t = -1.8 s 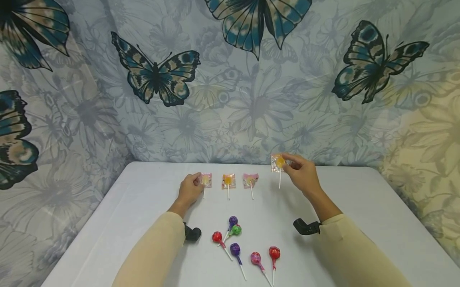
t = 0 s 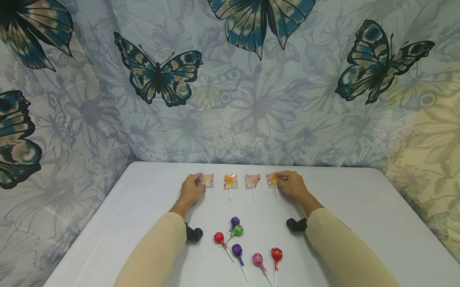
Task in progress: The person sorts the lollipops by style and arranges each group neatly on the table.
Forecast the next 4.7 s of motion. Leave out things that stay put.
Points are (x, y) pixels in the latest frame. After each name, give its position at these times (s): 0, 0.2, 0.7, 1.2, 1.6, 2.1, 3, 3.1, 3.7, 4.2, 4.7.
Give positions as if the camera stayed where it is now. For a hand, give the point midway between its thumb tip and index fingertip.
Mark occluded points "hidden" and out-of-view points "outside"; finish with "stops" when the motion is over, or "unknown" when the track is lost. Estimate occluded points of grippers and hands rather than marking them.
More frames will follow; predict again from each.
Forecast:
left hand: (209, 180) (209, 180) (208, 180) (206, 177) (202, 167) (214, 174) (225, 215) (225, 218) (225, 225) (227, 230) (227, 235)
right hand: (284, 179) (284, 179) (285, 179) (287, 175) (291, 170) (293, 178) (285, 218) (283, 222) (275, 240) (277, 251) (278, 254)

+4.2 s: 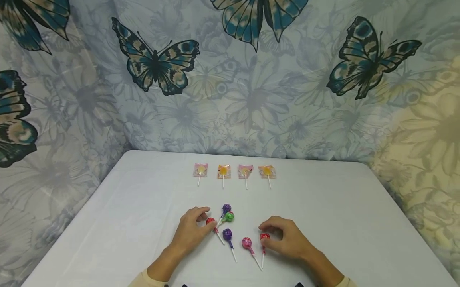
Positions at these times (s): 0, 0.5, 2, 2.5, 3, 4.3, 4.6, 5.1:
round red lollipop: (213, 227) (213, 226) (191, 200) stops
left hand: (220, 217) (220, 222) (198, 194) stops

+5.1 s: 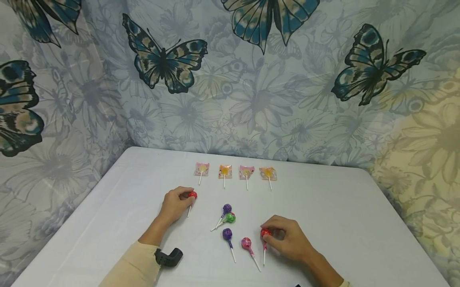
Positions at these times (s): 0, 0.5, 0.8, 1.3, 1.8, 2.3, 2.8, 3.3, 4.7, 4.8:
round red lollipop: (266, 238) (267, 232) (267, 223) (251, 208) (230, 195) (213, 193) (209, 197) (209, 200) stops
right hand: (268, 234) (271, 229) (271, 219) (256, 204) (235, 189) (218, 188) (216, 193) (214, 197) (217, 195) (218, 194)

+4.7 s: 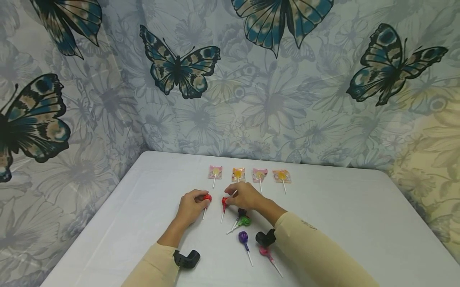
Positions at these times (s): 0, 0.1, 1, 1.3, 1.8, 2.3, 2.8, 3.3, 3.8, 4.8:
round purple lollipop: (242, 214) (242, 214) (242, 214) (242, 214) (240, 214) (242, 221) (242, 228) (246, 220) (252, 209) (248, 189)
right hand: (231, 198) (232, 197) (246, 201) (247, 207) (244, 215) (245, 222) (246, 228) (250, 219) (256, 206) (253, 185)

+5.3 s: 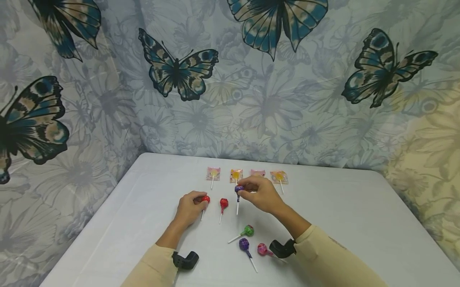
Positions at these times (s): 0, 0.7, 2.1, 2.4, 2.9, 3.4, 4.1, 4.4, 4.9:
round purple lollipop: (239, 192) (236, 201) (236, 205) stops
right hand: (244, 190) (242, 199) (248, 197) (251, 202) (255, 217) (254, 224) (254, 231) (254, 227) (255, 221)

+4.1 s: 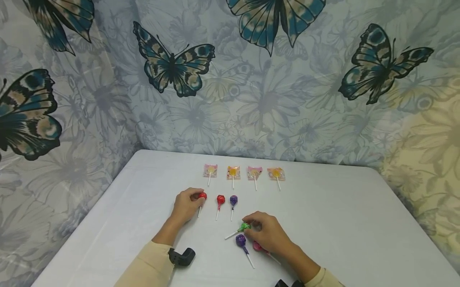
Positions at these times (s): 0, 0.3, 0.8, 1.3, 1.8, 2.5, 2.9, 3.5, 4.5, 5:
round green lollipop: (244, 228) (245, 223) (247, 219) (259, 207) (264, 190) (258, 182) (257, 184) (251, 191) (248, 201) (248, 202)
right hand: (251, 227) (251, 223) (252, 218) (263, 205) (268, 188) (263, 179) (261, 181) (256, 189) (253, 199) (253, 200)

